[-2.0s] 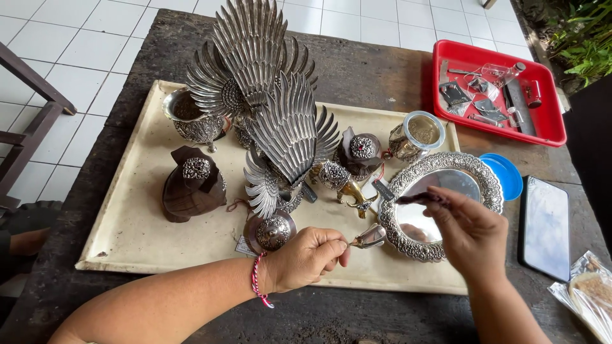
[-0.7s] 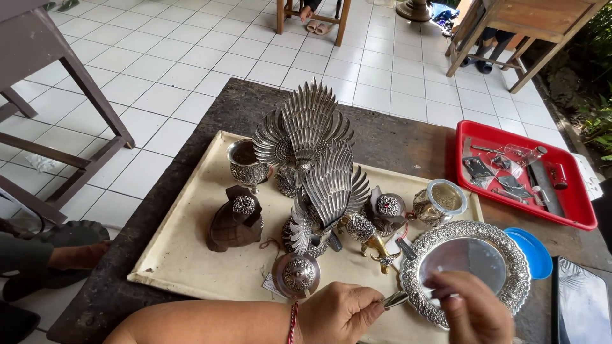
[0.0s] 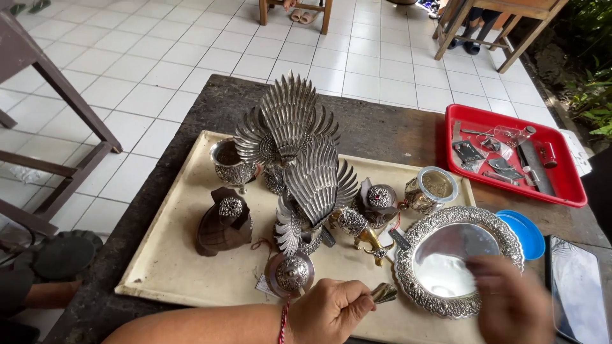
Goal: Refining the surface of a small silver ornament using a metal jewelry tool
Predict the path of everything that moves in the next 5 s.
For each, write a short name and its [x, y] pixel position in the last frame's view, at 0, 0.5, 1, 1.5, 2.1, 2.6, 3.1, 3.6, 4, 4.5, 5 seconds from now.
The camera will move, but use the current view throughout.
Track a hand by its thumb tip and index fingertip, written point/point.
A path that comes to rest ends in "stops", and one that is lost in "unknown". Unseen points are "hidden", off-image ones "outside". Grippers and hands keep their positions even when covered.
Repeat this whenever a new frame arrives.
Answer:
dark maroon polishing cloth: [400, 295] [377, 304] [386, 309] [388, 316] [387, 315] [388, 317] [385, 294] [384, 305] [418, 283] [388, 307] [385, 312]
left hand: [372, 302]/[368, 308] [373, 306]/[368, 312] [376, 311]/[354, 321] [379, 322]/[347, 328] [380, 323]/[343, 325] [387, 321]/[335, 325] [383, 311]/[342, 321] [381, 313]/[344, 319] [378, 309]/[344, 320] [383, 318]/[349, 324] [382, 320]/[343, 324]
right hand: [487, 271]/[475, 259] [381, 310]/[377, 278] [383, 312]/[383, 297] [384, 318]/[383, 306] [384, 318]/[385, 309] [387, 315]/[381, 307] [382, 306]/[388, 292] [385, 309]/[394, 309] [423, 288]/[421, 289] [387, 308]/[393, 311] [383, 311]/[385, 311]

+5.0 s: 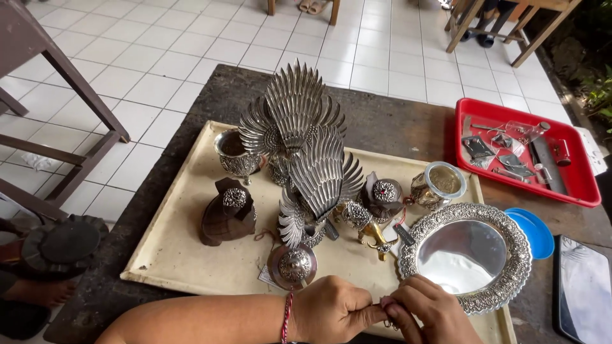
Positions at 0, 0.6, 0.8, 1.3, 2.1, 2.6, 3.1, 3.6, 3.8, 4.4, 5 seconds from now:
small silver ornament: hidden hidden hidden [382, 282] [389, 304] hidden hidden hidden hidden hidden [391, 301]
dark maroon polishing cloth: [388, 306] [388, 300] [389, 302] [443, 264] [426, 271] [384, 307] [380, 306] [376, 305] [377, 307] [375, 303] [412, 288]
left hand: [385, 314]/[347, 317] [382, 305]/[349, 314] [380, 306]/[345, 313] [370, 291]/[350, 305] [376, 311]/[352, 316] [380, 316]/[356, 318] [379, 315]/[360, 318] [379, 310]/[362, 314] [377, 312]/[356, 316] [368, 309]/[360, 315] [377, 309]/[357, 317]
right hand: [386, 305]/[388, 305] [392, 300]/[383, 289] [389, 304]/[389, 302] [455, 266]/[439, 270] [428, 275]/[425, 276] [382, 305]/[393, 309] [374, 306]/[393, 311] [375, 305]/[366, 280] [374, 304]/[379, 297] [374, 306]/[377, 295] [413, 285]/[414, 293]

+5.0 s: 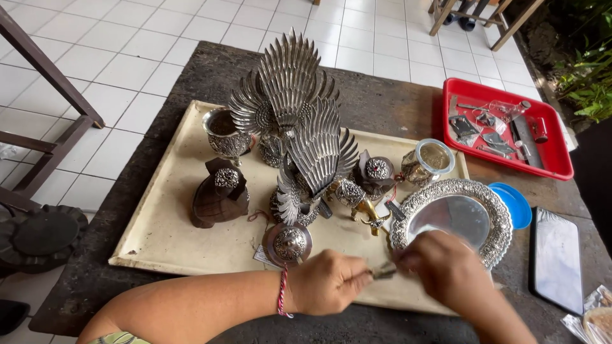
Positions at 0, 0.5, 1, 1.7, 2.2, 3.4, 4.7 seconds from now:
small silver ornament: [384, 272] [375, 252] [374, 260] [377, 271] hidden [380, 258] hidden
dark maroon polishing cloth: [404, 260] [388, 244] [385, 249] [386, 266] [376, 280] [395, 255] [381, 287]
left hand: [371, 281]/[352, 289] [369, 265]/[345, 277] [368, 267]/[357, 281] [373, 275]/[362, 283] [377, 284]/[352, 289] [369, 269]/[357, 280] [365, 285]/[351, 293]
right hand: [404, 257]/[406, 265] [385, 253]/[397, 267] [386, 259]/[383, 224] [388, 271]/[379, 249] [374, 278]/[387, 280] [402, 251]/[395, 232] [372, 289]/[375, 287]

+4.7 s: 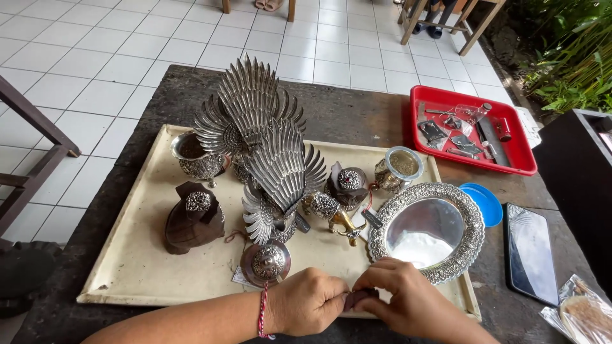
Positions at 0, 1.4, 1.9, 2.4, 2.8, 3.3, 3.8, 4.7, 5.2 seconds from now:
small silver ornament: hidden hidden hidden [357, 271] [348, 265] [355, 273] [357, 265] [356, 266] [366, 259]
dark maroon polishing cloth: [360, 298] [360, 285] [362, 286] [373, 263] [360, 260] [367, 265] [390, 239] stops
left hand: [345, 297]/[332, 307] [344, 288]/[327, 299] [342, 291]/[324, 299] [346, 279]/[337, 293] [340, 274]/[324, 289] [347, 279]/[329, 292] [343, 275]/[327, 291] [343, 275]/[344, 294] [346, 277]/[346, 296]
right hand: [351, 301]/[354, 299] [352, 294]/[358, 279] [354, 297]/[360, 287] [380, 263]/[376, 256] [354, 263]/[359, 251] [367, 264]/[359, 245] [394, 238]/[391, 246] [361, 290]/[363, 245] [392, 239]/[388, 225]

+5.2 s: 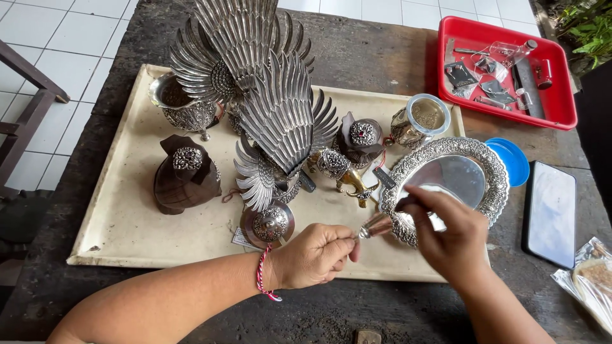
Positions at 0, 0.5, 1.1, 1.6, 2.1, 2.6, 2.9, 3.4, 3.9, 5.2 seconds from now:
small silver ornament: [377, 226] [374, 231] [371, 237] [369, 242] [374, 228] [370, 228] [368, 228] hidden hidden [364, 230]
dark maroon polishing cloth: [406, 204] [374, 230] [396, 238] [388, 241] [401, 215] [373, 234] [384, 220] [365, 233] [373, 239] [380, 224]
right hand: [410, 205]/[406, 190] [380, 225]/[368, 207] [387, 240]/[376, 222] [385, 238]/[372, 218] [404, 215]/[398, 207] [360, 240]/[372, 231] [390, 223]/[379, 217] [362, 230]/[368, 226] [362, 243]/[369, 236] [374, 221]/[374, 215]

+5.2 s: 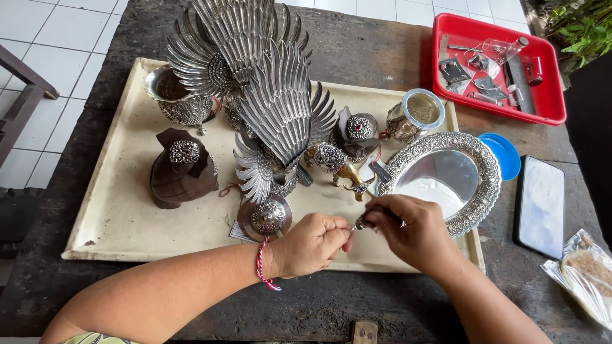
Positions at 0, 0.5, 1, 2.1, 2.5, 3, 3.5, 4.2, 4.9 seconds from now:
small silver ornament: [361, 223] hidden hidden [365, 231] [372, 226] hidden hidden [368, 233] hidden
dark maroon polishing cloth: [376, 216] [367, 228] [366, 223] [385, 232] [402, 199] [365, 223] [365, 231] [387, 226] [366, 228]
right hand: [371, 214]/[370, 207] [360, 227]/[360, 210] [359, 226]/[361, 209] [373, 232]/[374, 228] [401, 199]/[398, 191] [370, 220]/[355, 212] [359, 232]/[357, 214] [400, 212]/[385, 220] [365, 222]/[377, 220]

